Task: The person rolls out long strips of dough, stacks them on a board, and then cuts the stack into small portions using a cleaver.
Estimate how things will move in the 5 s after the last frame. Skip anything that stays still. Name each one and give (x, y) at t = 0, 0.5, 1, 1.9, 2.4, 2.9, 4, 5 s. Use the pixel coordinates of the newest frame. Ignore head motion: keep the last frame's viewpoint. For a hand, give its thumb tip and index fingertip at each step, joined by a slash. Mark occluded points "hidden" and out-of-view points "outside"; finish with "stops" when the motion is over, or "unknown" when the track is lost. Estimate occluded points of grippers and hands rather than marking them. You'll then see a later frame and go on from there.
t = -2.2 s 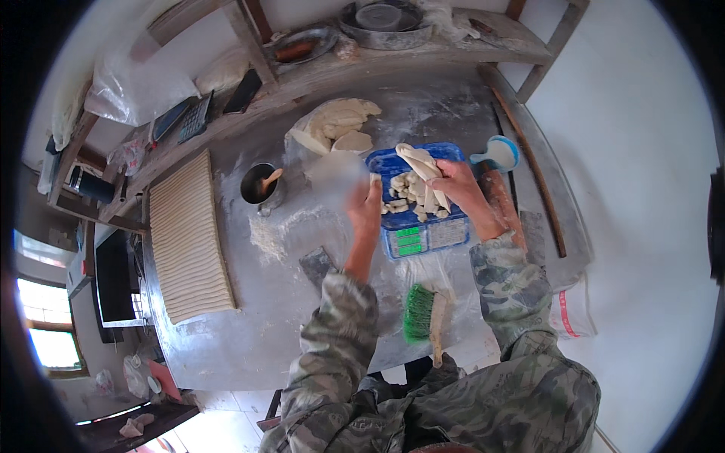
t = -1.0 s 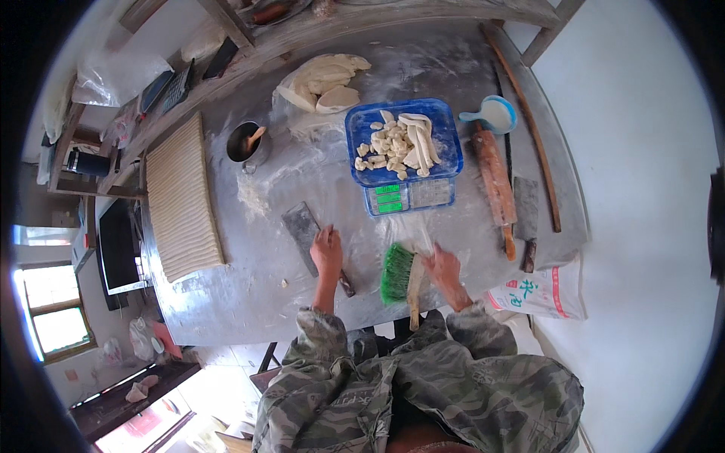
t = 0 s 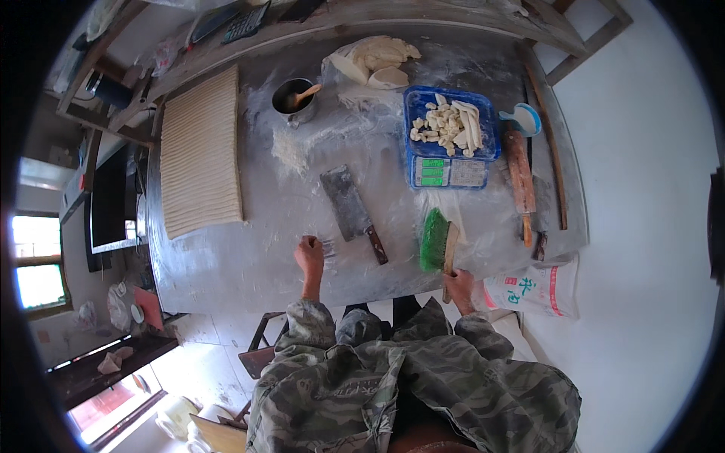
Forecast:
small dough scrap: (310, 239) (422, 132) hidden hidden hidden hidden hidden hidden
green-bristled hand brush: (439, 242) (478, 229) (482, 222) (488, 221) stops
cleaver with wooden handle: (349, 208) (349, 208) (341, 211) (363, 193) stops
large dough slab: (373, 55) (373, 55) (373, 55) (373, 55) (373, 55) (375, 56) (352, 121) (318, 214)
left hand: (317, 239)/(315, 239) (419, 140)/(421, 136) (366, 241)/(356, 236) (375, 135)/(369, 119) (379, 89)/(381, 76) (368, 68)/(354, 44) (346, 131)/(325, 129) (309, 223)/(297, 214)
right hand: (442, 275)/(450, 273) (484, 263)/(485, 260) (489, 243)/(492, 237) (394, 215)/(392, 201) (394, 224)/(390, 206) (395, 225)/(390, 208) (393, 218)/(389, 201) (339, 199)/(341, 205)

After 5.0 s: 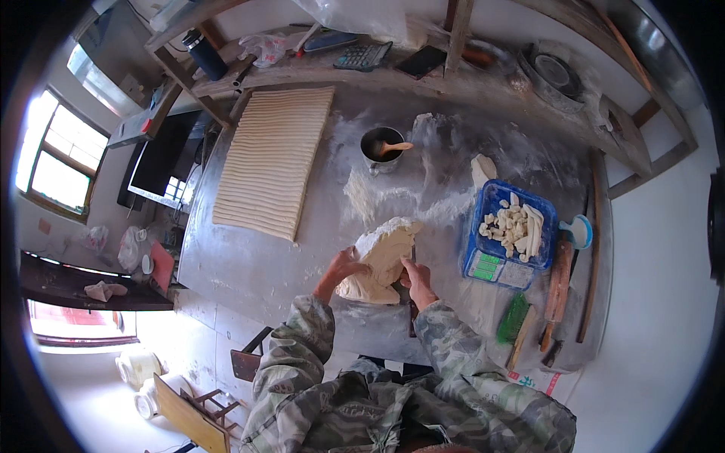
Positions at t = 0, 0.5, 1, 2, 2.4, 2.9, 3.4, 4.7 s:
large dough slab: (378, 263) (407, 265) (534, 229) stops
left hand: (368, 268)/(359, 254) (383, 265)/(381, 240) (515, 220)/(524, 190) (480, 218)/(480, 199) (407, 281)/(402, 282) (411, 313)/(404, 313) (419, 313)/(406, 311) (489, 185)/(500, 172)
right hand: (404, 258)/(403, 264) (431, 272)/(427, 271) (541, 259)/(536, 252) (525, 307)/(519, 305) (499, 325)/(495, 324) (482, 335)/(478, 334) (478, 340)/(475, 338) (487, 314)/(501, 299)

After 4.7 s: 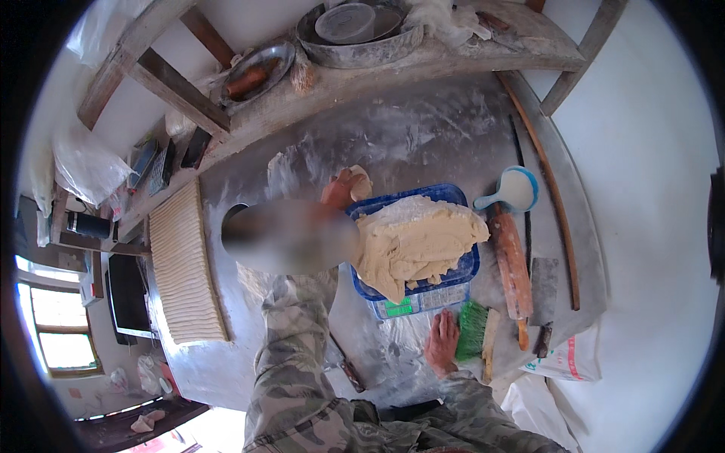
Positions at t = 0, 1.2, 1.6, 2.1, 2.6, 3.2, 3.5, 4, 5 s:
green-bristled hand brush: (479, 333) (479, 333) (479, 333) (476, 329) (476, 324) (505, 327) (545, 280) stops
cleaver with wooden handle: (336, 356) (336, 356) (336, 356) (317, 343) (318, 341) (318, 339) (317, 340) (322, 340) (311, 350)
oval dough lump: (358, 183) (398, 241) stops
left hand: (357, 198)/(362, 175) (364, 296)/(348, 268) (346, 370)/(336, 364) (358, 365)/(345, 365) (352, 362)/(339, 365) (350, 361)/(338, 363) (350, 362)/(340, 363) (354, 370)/(349, 370) (274, 401)/(271, 395)
right hand: (428, 335)/(436, 314) (426, 329)/(433, 310) (425, 339)/(428, 326) (475, 363)/(488, 352) (478, 357)/(487, 354) (534, 350)/(531, 343) (559, 305)/(556, 300) (500, 333)/(501, 326) (345, 377)/(348, 365)

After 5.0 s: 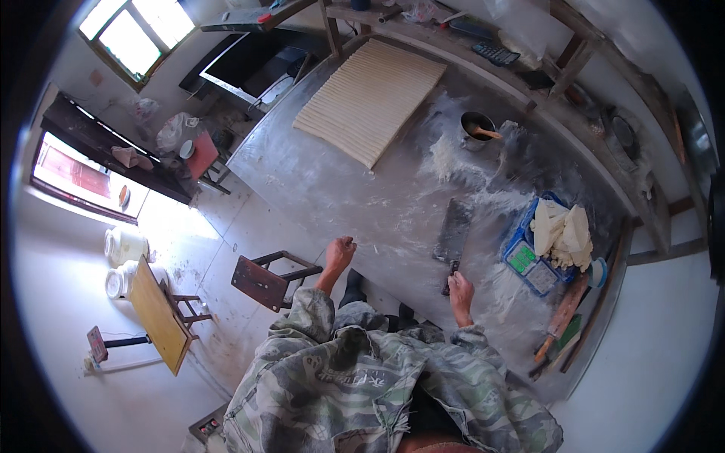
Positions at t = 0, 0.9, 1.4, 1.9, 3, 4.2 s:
left hand: (357, 244)/(355, 238) (333, 227)/(333, 213) (329, 189)/(328, 172) (355, 166)/(365, 142) (312, 141)/(319, 112) (347, 158)/(358, 134)
right hand: (450, 276)/(455, 271) (405, 264)/(412, 262) (390, 223)/(407, 212) (369, 178)/(378, 154) (358, 168)/(364, 148) (377, 207)/(390, 197)

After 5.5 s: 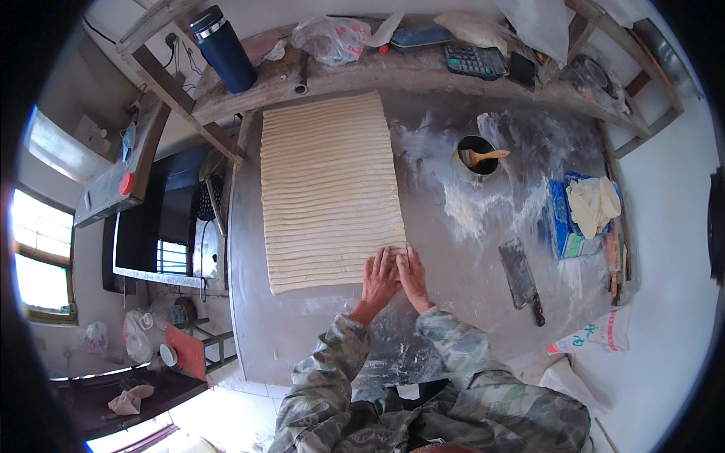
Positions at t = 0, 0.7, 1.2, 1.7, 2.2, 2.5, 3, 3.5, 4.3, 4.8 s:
cleaver with wooden handle: (520, 277) (520, 277) (520, 277) (520, 277) (507, 271) (507, 276) (520, 286) (518, 287) (523, 292) (525, 293)
left hand: (403, 280)/(398, 256) (409, 283)/(403, 256) (411, 285)/(404, 256) (400, 284)/(395, 257) (459, 339)/(453, 324) (464, 333)/(456, 319) (442, 335)/(432, 325) (441, 335)/(433, 327) (435, 350)/(422, 345) (438, 355)/(424, 351)
right hand: (401, 254)/(410, 242) (409, 186)/(413, 181) (393, 142)/(395, 136) (485, 280)/(491, 267) (522, 315)/(527, 311) (526, 320)/(528, 320) (533, 332)/(526, 333) (530, 333)/(523, 334) (536, 333)/(531, 334) (541, 331)/(534, 331)

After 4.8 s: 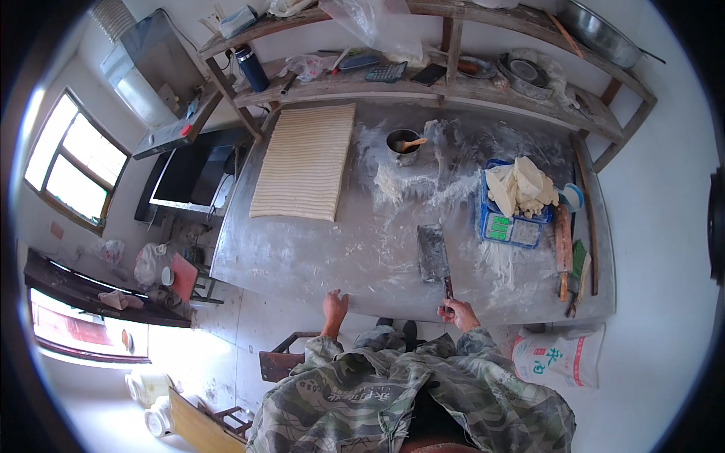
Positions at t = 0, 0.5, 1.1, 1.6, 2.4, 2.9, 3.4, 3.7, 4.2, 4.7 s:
left hand: (346, 294)/(338, 290) (348, 283)/(340, 280) (326, 260)/(321, 251) (330, 226)/(332, 215) (334, 220)/(333, 208) (340, 209)/(337, 202) (340, 201)/(338, 193) (342, 194)/(340, 185) (342, 188)/(340, 184) (343, 177)/(341, 170)
right hand: (447, 300)/(444, 302) (454, 300)/(451, 302) (465, 295)/(470, 293) (397, 239)/(404, 229) (390, 224)/(397, 210) stops

